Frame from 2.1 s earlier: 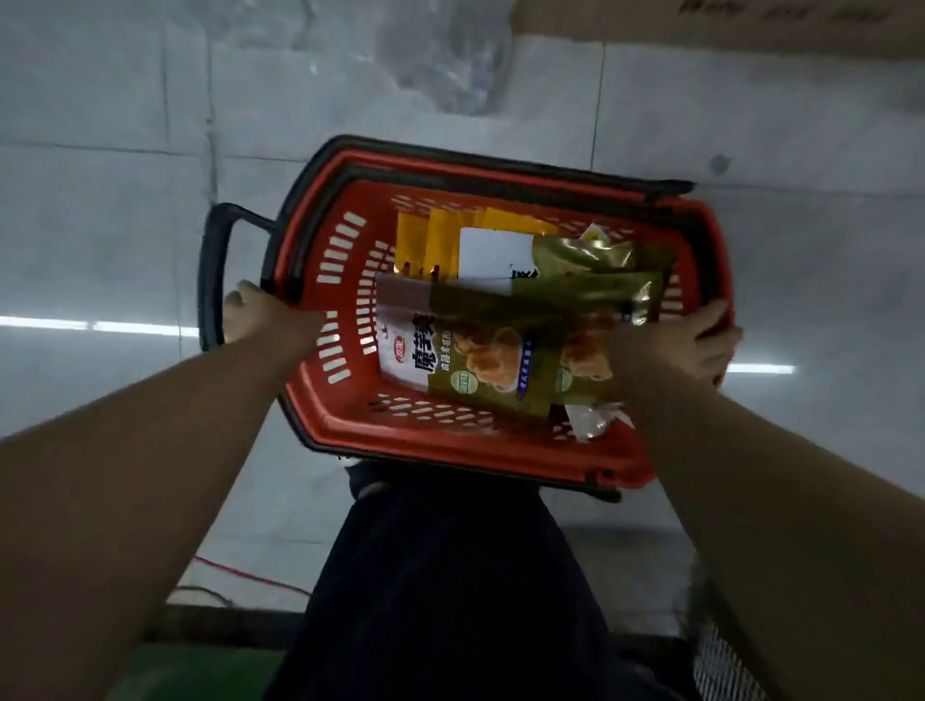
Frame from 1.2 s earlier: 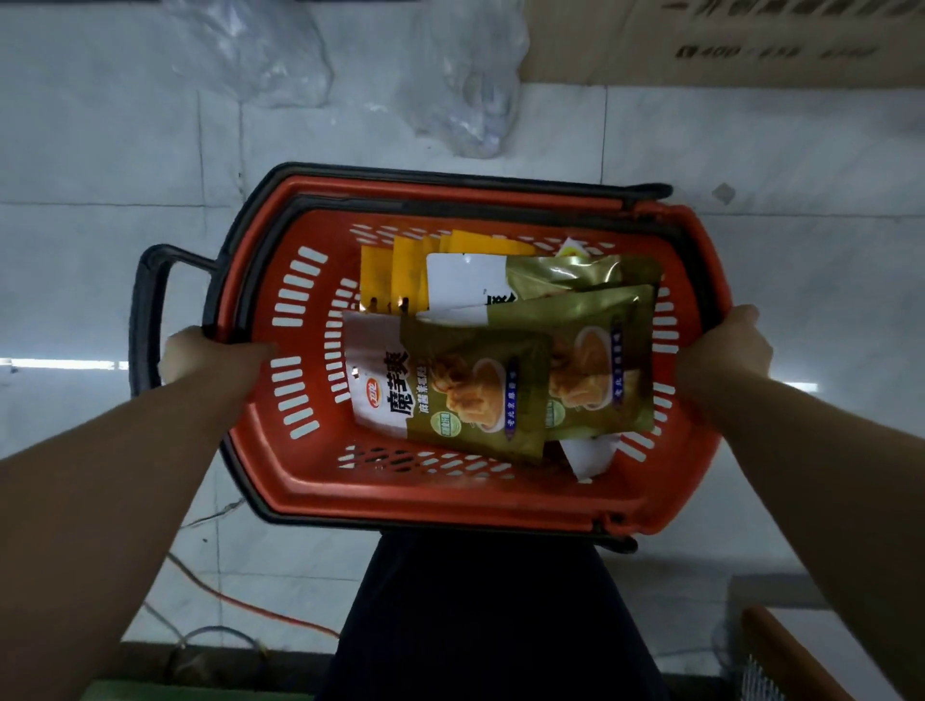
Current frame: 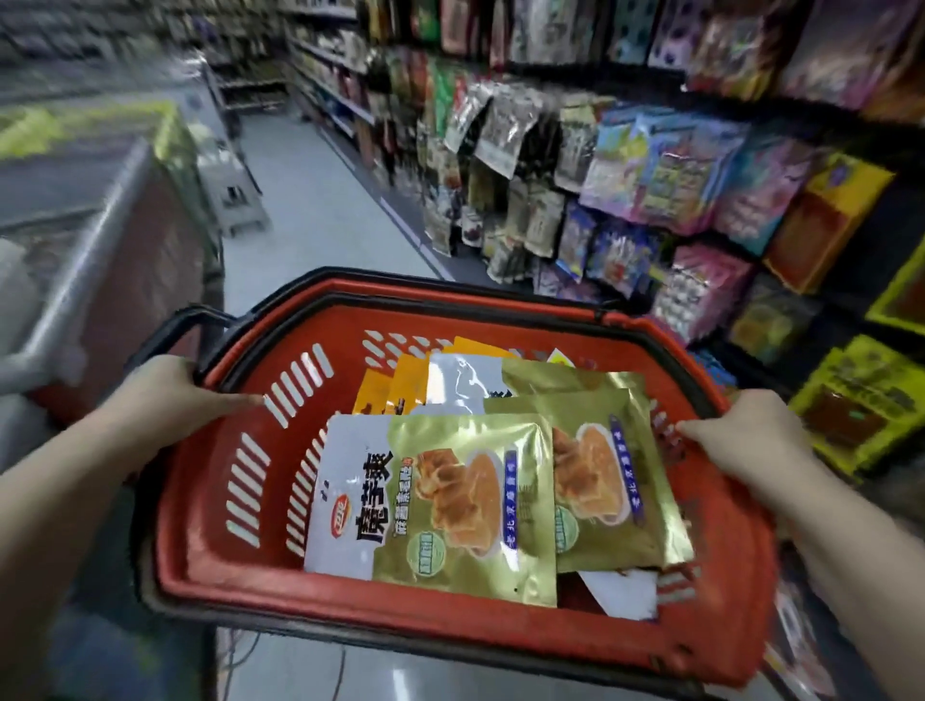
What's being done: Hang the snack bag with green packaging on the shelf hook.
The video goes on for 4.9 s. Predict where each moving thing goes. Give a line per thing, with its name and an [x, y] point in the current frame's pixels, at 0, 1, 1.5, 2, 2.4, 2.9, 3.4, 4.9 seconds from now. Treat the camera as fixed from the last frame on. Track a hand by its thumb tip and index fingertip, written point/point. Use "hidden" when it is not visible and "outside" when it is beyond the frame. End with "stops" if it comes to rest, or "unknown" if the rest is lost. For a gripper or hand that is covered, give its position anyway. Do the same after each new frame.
red shopping basket: [455, 484] [344, 185] [335, 145] [301, 127] [291, 111] [305, 114] [322, 124] [347, 173]
green and white snack bag: [434, 506] [434, 506] [434, 506] [434, 506] [434, 506] [434, 506] [434, 506] [349, 195]
left hand: [274, 399]/[235, 402] [260, 163]/[243, 172] [264, 126]/[254, 130] [247, 113]/[236, 121] [248, 96]/[237, 94] [275, 105]/[269, 104] [310, 116]/[309, 114] [344, 193]/[346, 195]
right hand: [674, 423]/[711, 439] [419, 145]/[430, 136] [383, 114]/[393, 111] [343, 105]/[349, 102] [334, 97]/[338, 96] [344, 110]/[346, 108] [346, 133]/[342, 132] [353, 189]/[360, 190]

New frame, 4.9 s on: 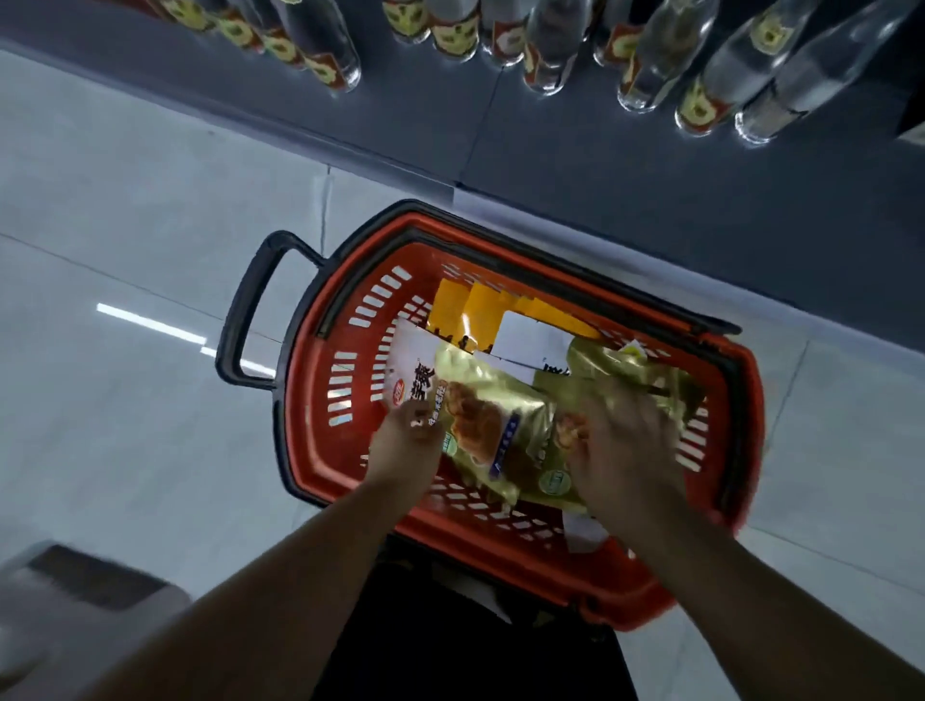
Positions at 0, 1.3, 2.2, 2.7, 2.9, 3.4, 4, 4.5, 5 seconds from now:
green and white snack bag: [470, 409] [517, 408] hidden hidden hidden hidden hidden hidden hidden
left hand: [437, 424]/[439, 410] [460, 399]/[461, 406] unknown
right hand: [570, 433]/[580, 382] [582, 424]/[586, 401] unknown

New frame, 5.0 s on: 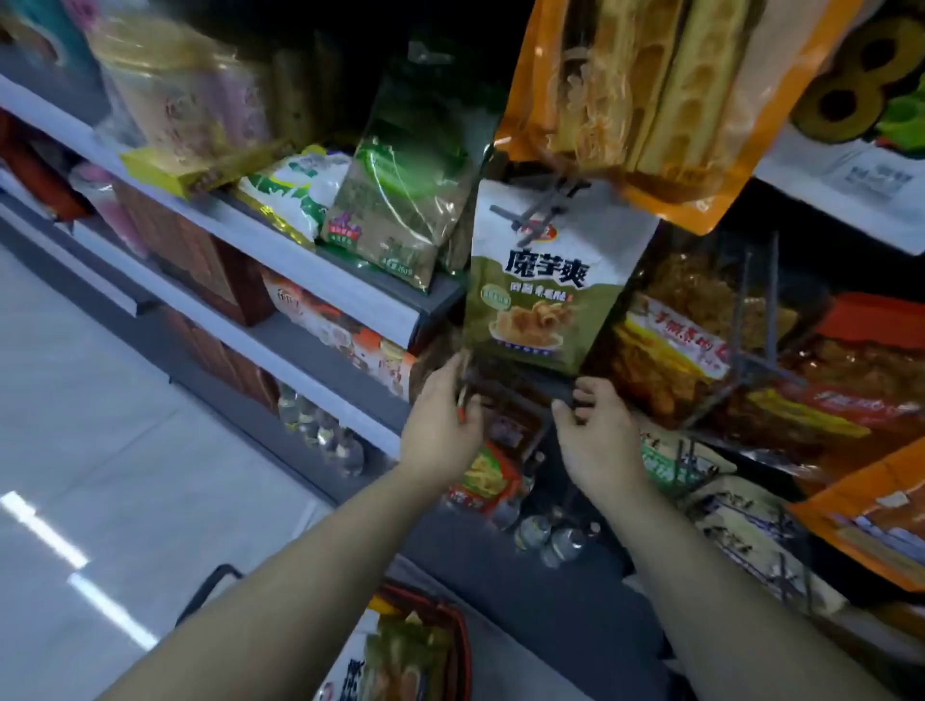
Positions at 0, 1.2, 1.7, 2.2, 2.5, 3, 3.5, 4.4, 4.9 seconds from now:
green and white snack bag: [379, 665] [353, 671] [320, 540] [417, 369] [496, 375] [510, 353] [542, 300] hidden hidden
left hand: [475, 391]/[460, 347] outside [276, 543]/[277, 551] [337, 341]/[334, 346] [418, 332]/[415, 336] [438, 304]/[432, 314] [469, 273]/[460, 291] [305, 676]/[291, 681] [364, 691]/outside
right hand: [558, 393]/[578, 375] [377, 635]/[380, 618] [365, 522]/[368, 540] [490, 368]/[483, 397] [565, 372]/[559, 406] [575, 342]/[568, 376] [602, 290]/[598, 312] [419, 637]/[413, 616] [392, 621]/[384, 595]

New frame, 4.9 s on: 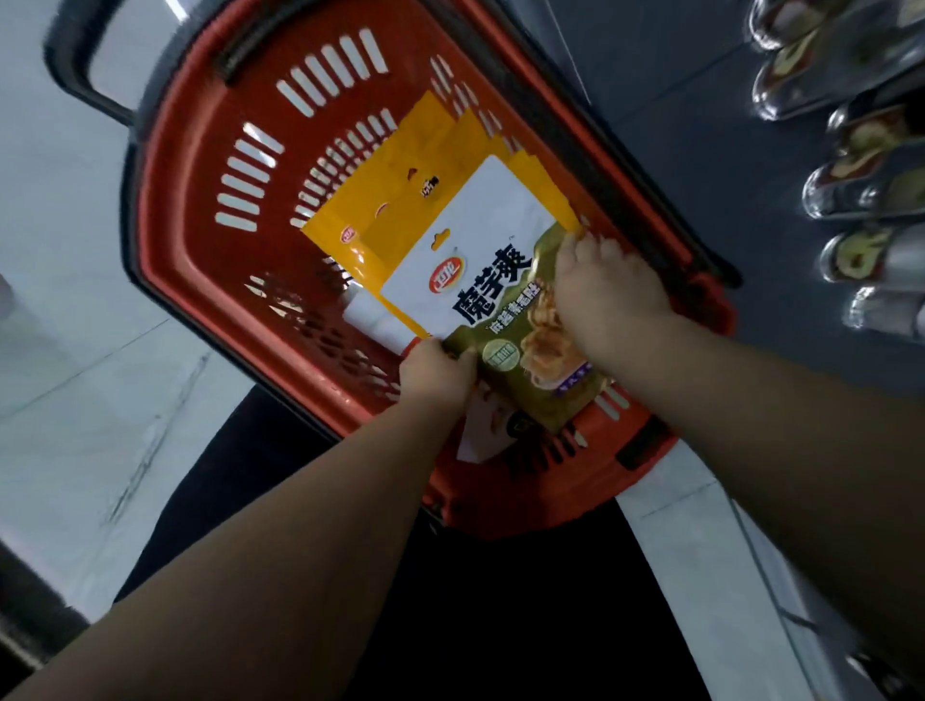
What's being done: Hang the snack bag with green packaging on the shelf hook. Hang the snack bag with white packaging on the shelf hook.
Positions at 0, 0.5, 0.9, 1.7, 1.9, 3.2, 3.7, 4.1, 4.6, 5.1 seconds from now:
green and white snack bag: [506, 296] [474, 252] hidden hidden hidden hidden hidden hidden hidden hidden
white seaweed snack bag: [491, 429] [491, 429] [491, 429] [491, 429] [491, 429] [491, 429] [491, 429] [543, 392] [543, 375] [555, 298]
left hand: [472, 348]/[461, 354] [401, 290]/[420, 303] unknown
right hand: [577, 276]/[577, 218] [570, 212]/[573, 227] unknown

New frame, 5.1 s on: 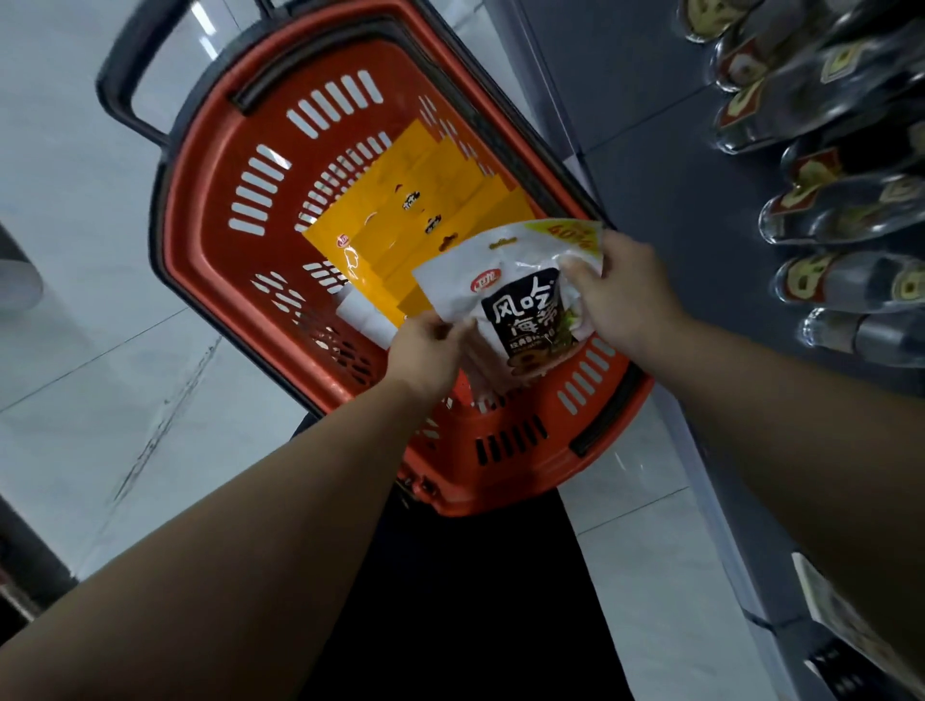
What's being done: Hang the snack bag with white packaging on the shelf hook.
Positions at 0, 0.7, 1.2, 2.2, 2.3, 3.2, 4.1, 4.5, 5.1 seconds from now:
white seaweed snack bag: [517, 304] [447, 196] hidden hidden hidden hidden hidden hidden hidden
white seaweed snack bag: hidden [532, 369] [532, 369] [532, 369] [532, 369] [532, 369] [532, 369] [532, 369] [547, 356]
left hand: [467, 315]/[472, 328] [347, 162]/[362, 186] unknown
right hand: [553, 252]/[561, 256] [537, 164]/[561, 210] unknown

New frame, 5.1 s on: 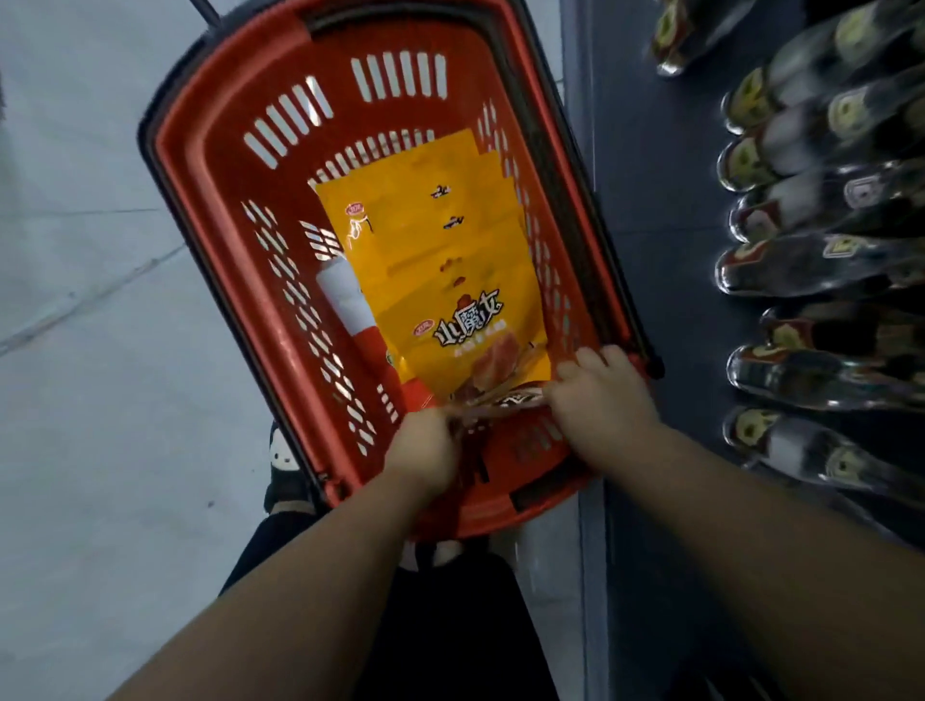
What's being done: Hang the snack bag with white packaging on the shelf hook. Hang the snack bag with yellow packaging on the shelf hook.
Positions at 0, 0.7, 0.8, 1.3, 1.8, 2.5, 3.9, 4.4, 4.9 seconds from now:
white seaweed snack bag: [503, 402] [424, 322] [419, 308] hidden hidden hidden hidden hidden hidden
left hand: [451, 424]/[465, 422] [378, 304]/[380, 335] [354, 295]/[356, 317] unknown
right hand: [565, 410]/[564, 411] [478, 292]/[494, 296] [474, 278]/[503, 304] unknown

